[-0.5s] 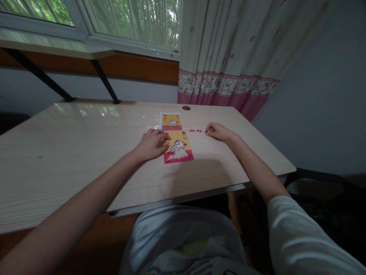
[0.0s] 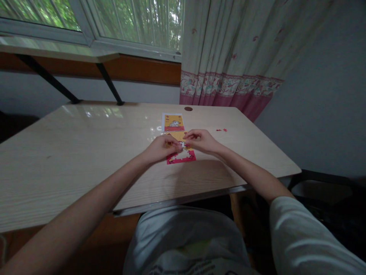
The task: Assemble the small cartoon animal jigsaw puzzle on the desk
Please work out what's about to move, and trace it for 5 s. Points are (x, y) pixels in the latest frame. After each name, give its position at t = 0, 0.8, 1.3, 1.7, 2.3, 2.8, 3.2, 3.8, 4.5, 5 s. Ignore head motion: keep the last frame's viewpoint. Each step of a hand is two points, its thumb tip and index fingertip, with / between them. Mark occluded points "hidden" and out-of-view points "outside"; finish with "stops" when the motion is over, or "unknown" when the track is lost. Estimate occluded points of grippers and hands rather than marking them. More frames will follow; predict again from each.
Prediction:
pink jigsaw piece with dark and white markings: (185, 140) (182, 142) (186, 152) stops
left hand: (181, 148)/(180, 149) (181, 142)/(179, 144) (180, 155)/(184, 154) (179, 156)/(185, 155) (180, 156)/(185, 155) (181, 156)/(186, 155) (178, 152)/(182, 149) (166, 145)/(169, 143) stops
right hand: (184, 143)/(183, 140) (184, 143)/(183, 139) (189, 154)/(188, 152) (188, 152)/(188, 151) (189, 152)/(188, 152) (191, 153)/(191, 154) (198, 142)/(194, 144) (221, 129)/(220, 130) (220, 131)/(220, 131) (217, 132)/(216, 131)

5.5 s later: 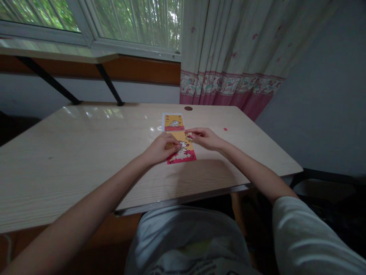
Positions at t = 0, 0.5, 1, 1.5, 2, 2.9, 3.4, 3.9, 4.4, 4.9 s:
pink jigsaw piece with a dark edge marking: (188, 135) (184, 144) (183, 142) (183, 142) (184, 141) (179, 154) stops
left hand: (179, 147)/(180, 148) (181, 145)/(181, 148) (178, 142)/(178, 145) (177, 142)/(177, 145) (173, 140)/(174, 142) (170, 153)/(178, 156) (171, 153)/(177, 156) (171, 153)/(177, 156) (167, 150)/(175, 149) (163, 145)/(168, 146)
right hand: (190, 137)/(185, 134) (185, 143)/(186, 139) (185, 140)/(186, 140) (186, 141)/(186, 141) (189, 140)/(189, 140) (187, 153)/(187, 154) (185, 151)/(185, 151) (187, 152)/(185, 151) (194, 139)/(193, 139) (226, 130)/(227, 130)

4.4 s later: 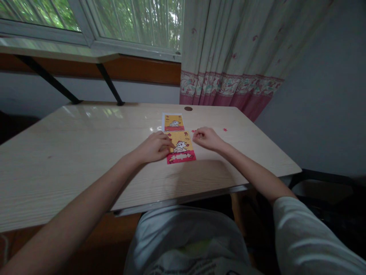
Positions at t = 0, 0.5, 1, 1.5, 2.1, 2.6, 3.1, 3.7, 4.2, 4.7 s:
pink jigsaw piece: (225, 130) (224, 130) (206, 133) (199, 137) stops
pink jigsaw piece: (201, 131) (201, 131) (201, 131) (201, 131) (199, 132) (187, 136) (184, 139) (183, 137) (182, 141) (181, 141)
left hand: (167, 150)/(175, 149) (163, 145)/(167, 146) (163, 145)/(168, 146) (164, 145)/(167, 145) (164, 145)/(169, 146) (174, 143)/(179, 143) (179, 142)/(179, 145) (179, 141)/(179, 144) (179, 142)/(179, 144) (176, 141)/(177, 143)
right hand: (194, 139)/(193, 139) (225, 130)/(227, 130) (208, 136)/(205, 136) (202, 132)/(203, 132) (199, 133)/(201, 132) (188, 138)/(189, 136) (185, 136)/(184, 134) (183, 140)/(184, 139) (182, 143)/(185, 141) (184, 139)/(182, 138)

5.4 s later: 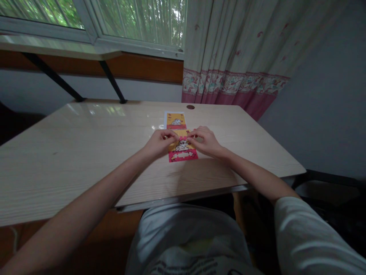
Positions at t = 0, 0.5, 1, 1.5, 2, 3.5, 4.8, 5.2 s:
pink jigsaw piece: (183, 138) (183, 152) (180, 155) (180, 155) (180, 153) (183, 138) (191, 153) (191, 153)
left hand: (178, 139)/(178, 140) (172, 139)/(172, 141) (175, 152)/(170, 147) (174, 152)/(169, 148) (174, 154)/(170, 150) (182, 139)/(179, 139) (181, 155)/(186, 156) (181, 156)/(186, 157)
right hand: (187, 139)/(187, 139) (184, 152)/(184, 152) (182, 155)/(182, 155) (182, 155)/(182, 155) (183, 152)/(183, 154) (185, 140)/(187, 140) (196, 153)/(194, 154) (195, 153)/(194, 153)

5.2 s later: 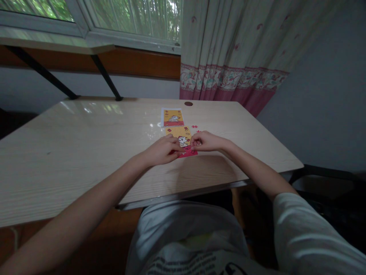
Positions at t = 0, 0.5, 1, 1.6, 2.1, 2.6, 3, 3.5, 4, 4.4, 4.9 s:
pink jigsaw piece: (194, 127) (194, 127) (194, 127) (202, 128) (202, 129) (195, 127) (183, 138) (181, 135) (181, 137) (182, 139) (179, 151)
left hand: (179, 154)/(184, 154) (180, 153)/(185, 154) (168, 142)/(171, 136) (169, 144)/(172, 136) (169, 144)/(171, 136) (171, 141)/(172, 137) (180, 142)/(180, 144) (176, 137)/(175, 139) (178, 139)/(176, 142) (170, 142)/(172, 136) (171, 149)/(172, 136)
right hand: (193, 150)/(193, 150) (192, 151)/(191, 148) (201, 127)/(197, 126) (201, 130)/(203, 130) (202, 131)/(201, 131) (197, 127)/(194, 127) (184, 137)/(187, 134) (184, 135)/(184, 133) (185, 137)/(185, 137) (186, 140)/(186, 140) (182, 149)/(181, 150)

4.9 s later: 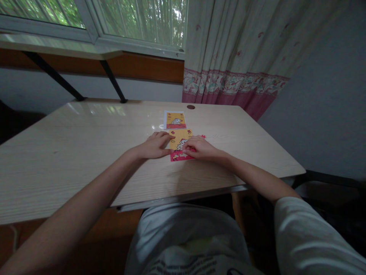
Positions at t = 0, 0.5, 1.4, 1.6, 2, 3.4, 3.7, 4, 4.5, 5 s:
pink jigsaw piece: (204, 137) (204, 137) (203, 136) (204, 137) (201, 137) (185, 150) (186, 154) stops
left hand: (173, 151)/(174, 138) (177, 153)/(174, 139) (177, 148)/(173, 138) (175, 145)/(172, 138) (174, 142)/(172, 138) (174, 142)/(173, 136) (175, 151)/(172, 137) stops
right hand: (183, 152)/(183, 152) (185, 153)/(184, 155) (202, 134)/(203, 135) (203, 138)/(206, 137) (200, 139)/(202, 137) (187, 152)/(187, 149) (188, 156)/(188, 153) (187, 154)/(185, 153) (187, 154)/(186, 155) (187, 150)/(186, 151)

